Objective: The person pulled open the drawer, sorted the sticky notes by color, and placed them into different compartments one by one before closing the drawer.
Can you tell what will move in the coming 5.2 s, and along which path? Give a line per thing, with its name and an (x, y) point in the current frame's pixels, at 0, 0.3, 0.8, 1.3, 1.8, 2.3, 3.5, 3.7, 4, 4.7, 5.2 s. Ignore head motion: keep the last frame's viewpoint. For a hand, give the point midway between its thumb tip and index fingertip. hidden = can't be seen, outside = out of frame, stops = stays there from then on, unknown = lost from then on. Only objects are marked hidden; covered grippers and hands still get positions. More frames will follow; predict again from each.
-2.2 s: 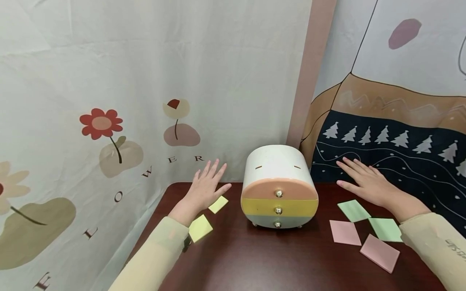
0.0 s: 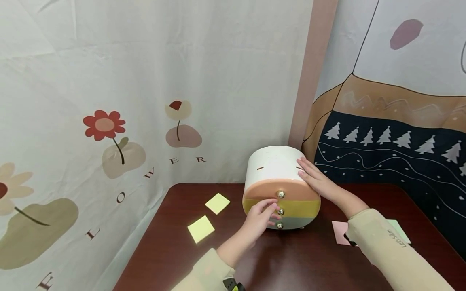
peach drawer with gold knob: (281, 192) (281, 192) (281, 191) (282, 192) (282, 194) (283, 196) (283, 201) stops
left hand: (272, 203) (276, 201) (279, 196) (281, 197) (281, 201) (282, 204) (283, 213) (283, 215) (283, 215) (284, 226) (261, 243)

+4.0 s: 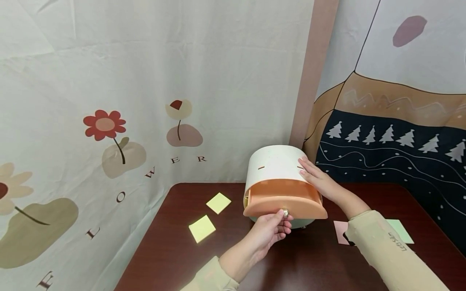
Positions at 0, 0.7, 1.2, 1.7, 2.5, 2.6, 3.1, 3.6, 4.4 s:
left hand: (284, 216) (285, 226) (261, 243) (225, 231) (200, 218) (198, 218) (199, 222) (200, 225) (198, 220)

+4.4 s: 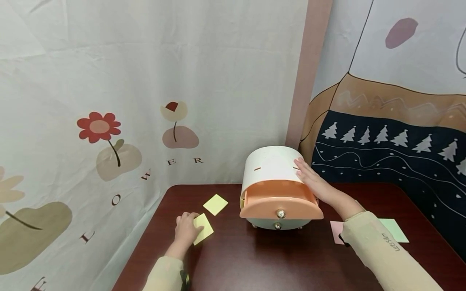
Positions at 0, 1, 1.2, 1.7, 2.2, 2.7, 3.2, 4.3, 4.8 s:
yellow sticky note pad: (202, 229) (204, 224) (205, 222) (207, 213) (211, 205) (214, 200) (218, 197) (229, 197) (235, 197)
left hand: (195, 222) (196, 219) (197, 219) (199, 213) (201, 209) (204, 206) (207, 203) (217, 202) (223, 202)

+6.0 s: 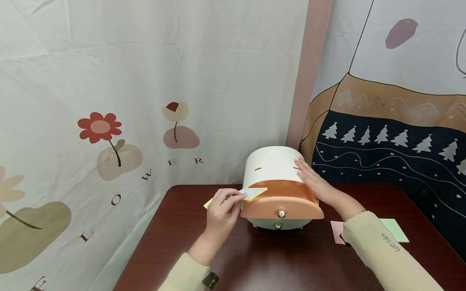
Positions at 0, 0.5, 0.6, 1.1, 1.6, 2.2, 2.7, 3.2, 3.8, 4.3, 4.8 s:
yellow sticky note pad: (252, 193) (258, 194) (258, 194) (262, 192) stops
left hand: (238, 196) (244, 197) (245, 196) (249, 192) (251, 190) (251, 192) (250, 196) (250, 195) (239, 190) (225, 187) (217, 195)

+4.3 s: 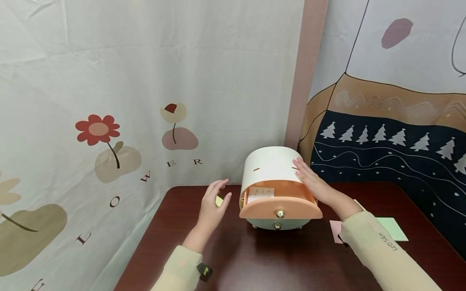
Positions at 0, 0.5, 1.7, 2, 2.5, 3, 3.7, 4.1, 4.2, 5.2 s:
yellow sticky note pad: (218, 202) (218, 202) (218, 202) (215, 204) (216, 209) (217, 212) stops
left hand: (224, 188) (216, 196) unknown

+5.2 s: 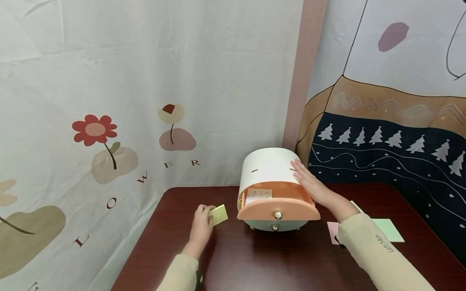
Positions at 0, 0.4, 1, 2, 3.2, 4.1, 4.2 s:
yellow sticky note pad: (218, 215) (217, 214) (217, 211) (216, 203) (220, 194) (226, 194) (228, 195)
left hand: (207, 213) (208, 214) (208, 214) (206, 209) (207, 203) (211, 204) (212, 204)

